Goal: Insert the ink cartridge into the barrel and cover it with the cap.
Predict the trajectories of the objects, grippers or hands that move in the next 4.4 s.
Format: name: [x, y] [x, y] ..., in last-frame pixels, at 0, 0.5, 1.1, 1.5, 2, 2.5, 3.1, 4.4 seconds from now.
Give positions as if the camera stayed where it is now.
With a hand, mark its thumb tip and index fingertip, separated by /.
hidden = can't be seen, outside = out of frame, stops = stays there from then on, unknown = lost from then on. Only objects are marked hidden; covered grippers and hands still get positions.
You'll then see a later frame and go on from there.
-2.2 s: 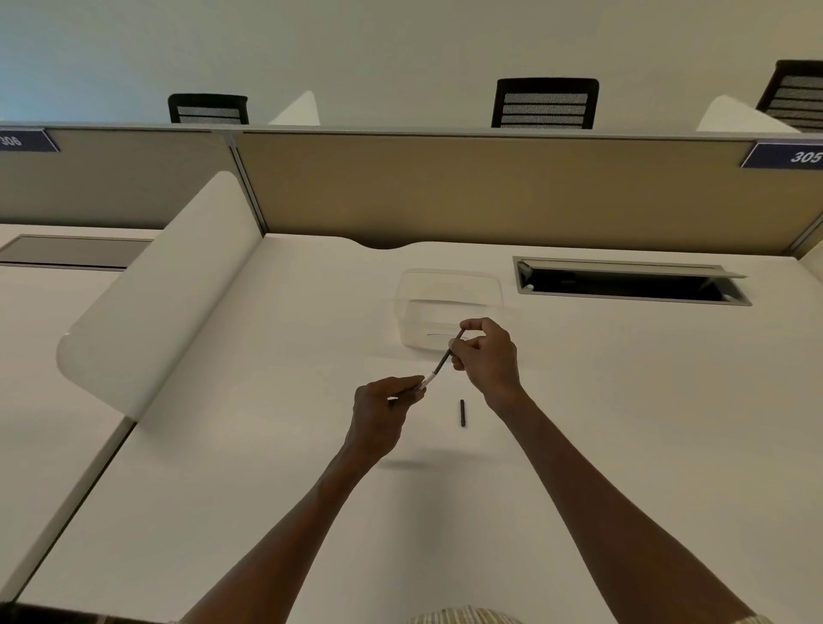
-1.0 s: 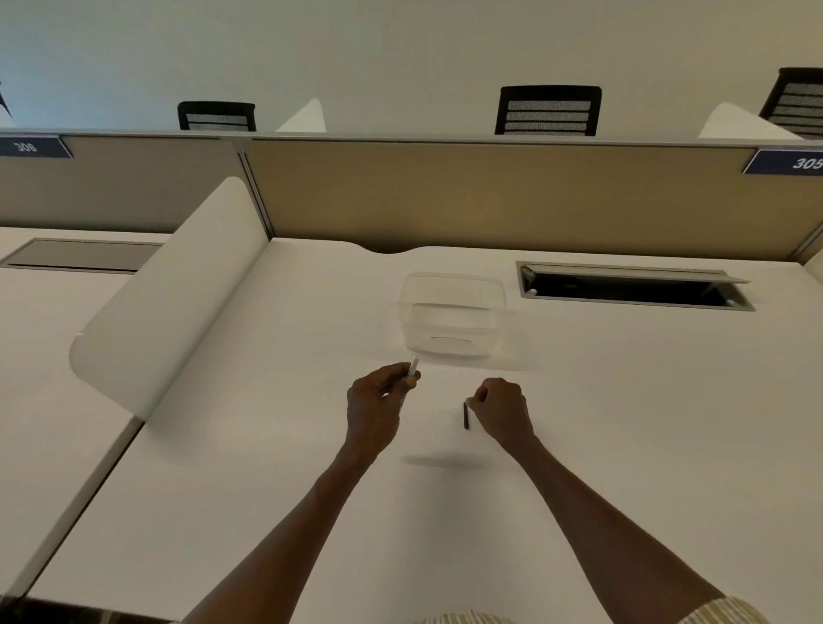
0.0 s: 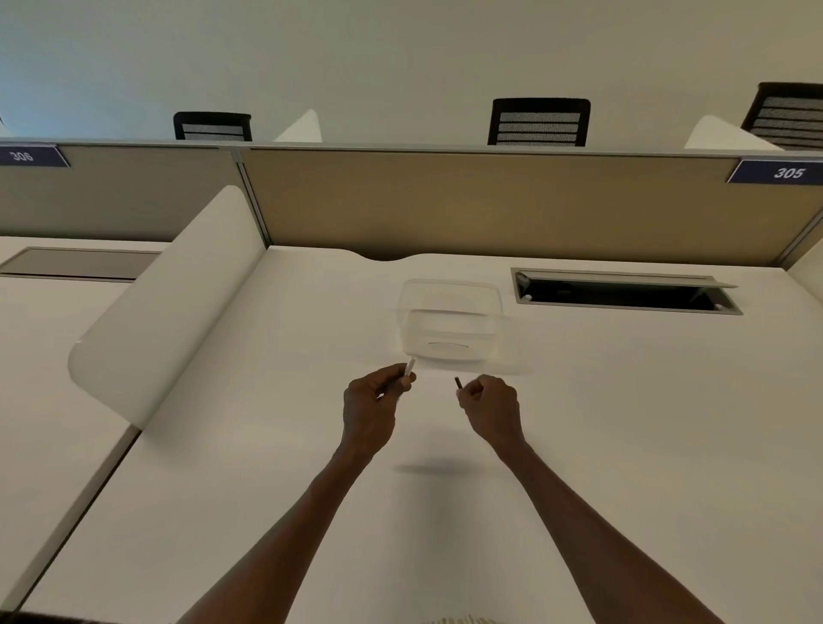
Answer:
short black end plug: [460, 387] [438, 347] [443, 359] [445, 359] [443, 355] [443, 354] [441, 364] hidden
left hand: [406, 378]/[411, 366] [409, 370]/[418, 359] [415, 377]/[422, 367] [416, 379]/[424, 369] [417, 373]/[430, 366] [417, 373]/[431, 363] [422, 378]/[432, 367] [415, 384]/[419, 356]
right hand: [463, 394]/[467, 402] [442, 349]/[444, 348] [451, 354]/[445, 351] [456, 349]/[447, 352] [454, 349]/[445, 348] [458, 343]/[447, 346] [445, 362]/[437, 355] [442, 382]/[444, 390]

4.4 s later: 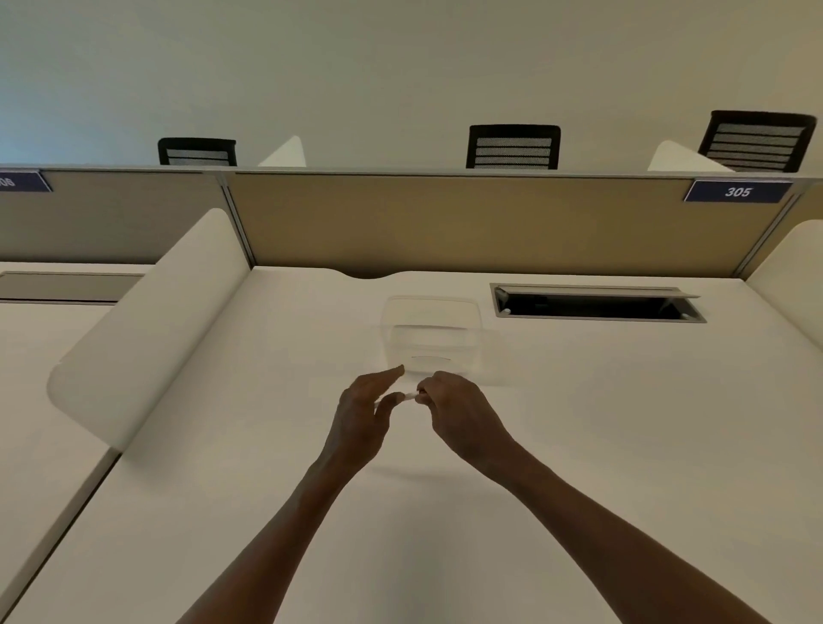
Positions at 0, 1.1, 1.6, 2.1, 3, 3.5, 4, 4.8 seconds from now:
white marker barrel with black cap: [396, 398] [372, 379] [370, 369] [368, 365] [358, 359] [360, 354] stops
left hand: [397, 395]/[400, 367] [390, 370]/[395, 384] [386, 372]/[397, 377] [383, 368]/[391, 370] [377, 362]/[384, 362] [376, 357]/[385, 359] stops
right hand: [423, 392]/[426, 400] [416, 385]/[421, 395] [417, 381]/[414, 397] [411, 378]/[413, 404] [406, 370]/[408, 399] [408, 368]/[401, 391] [407, 369]/[403, 381] [404, 360]/[405, 387]

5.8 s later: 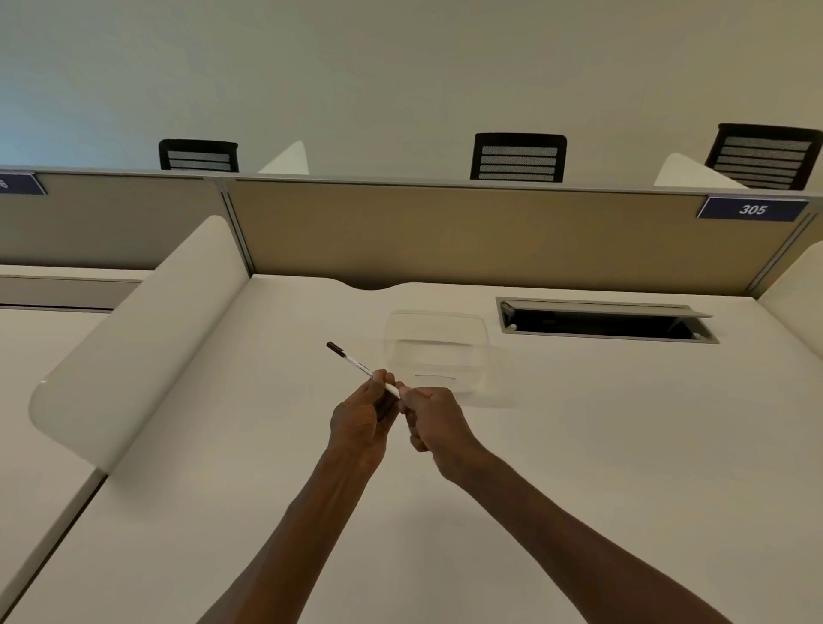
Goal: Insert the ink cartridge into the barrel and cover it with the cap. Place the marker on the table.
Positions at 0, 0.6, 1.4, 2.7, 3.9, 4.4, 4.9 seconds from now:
white marker barrel with black cap: [368, 372] [374, 371] [405, 376] hidden [447, 363] [445, 365] [443, 369]
left hand: [384, 377]/[395, 379] [377, 365]/[384, 367] [397, 368]/[405, 375] [396, 448]/[368, 413] stops
right hand: [404, 385]/[403, 412] [412, 391]/[426, 412] [413, 373]/[412, 367] [449, 308]/[449, 346] [448, 322]/[451, 350] [446, 324]/[449, 351] [444, 327]/[447, 356]

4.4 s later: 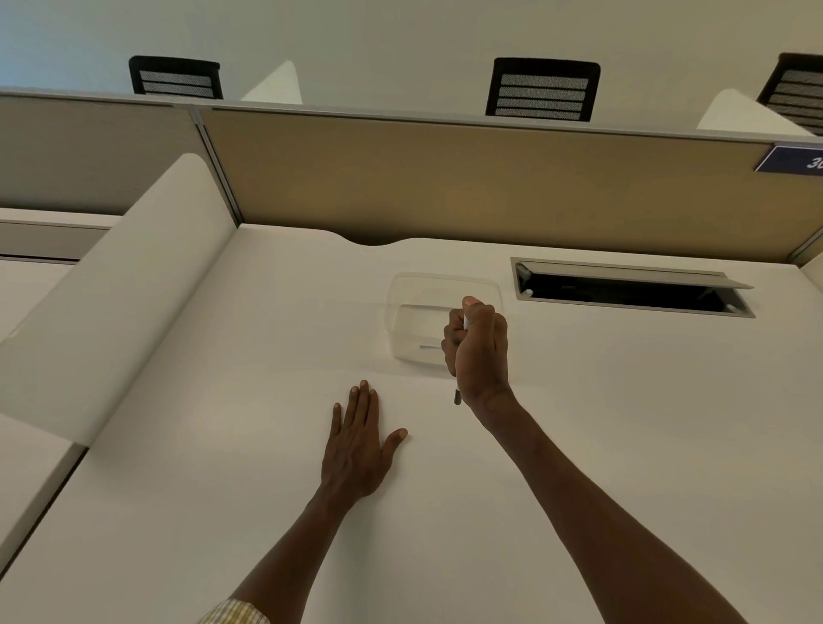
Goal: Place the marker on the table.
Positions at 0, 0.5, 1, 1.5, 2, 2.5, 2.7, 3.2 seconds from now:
white marker barrel with black cap: [462, 356] [458, 361] [461, 359] [457, 359] [449, 354] [432, 395] [439, 420] [442, 430]
left hand: [400, 428]/[367, 388] [400, 429]/[367, 388] [400, 428]/[367, 388] [399, 385]/[407, 384] [399, 366]/[417, 389] [383, 366]/[390, 366] [393, 373]/[397, 367] [397, 397]/[385, 369]
right hand: [465, 306]/[467, 341] [461, 309]/[465, 346] [471, 290]/[473, 337] [489, 310]/[489, 341] [493, 313]/[470, 330] [453, 405]/[450, 409] [441, 438]/[445, 435] [440, 447]/[449, 454]

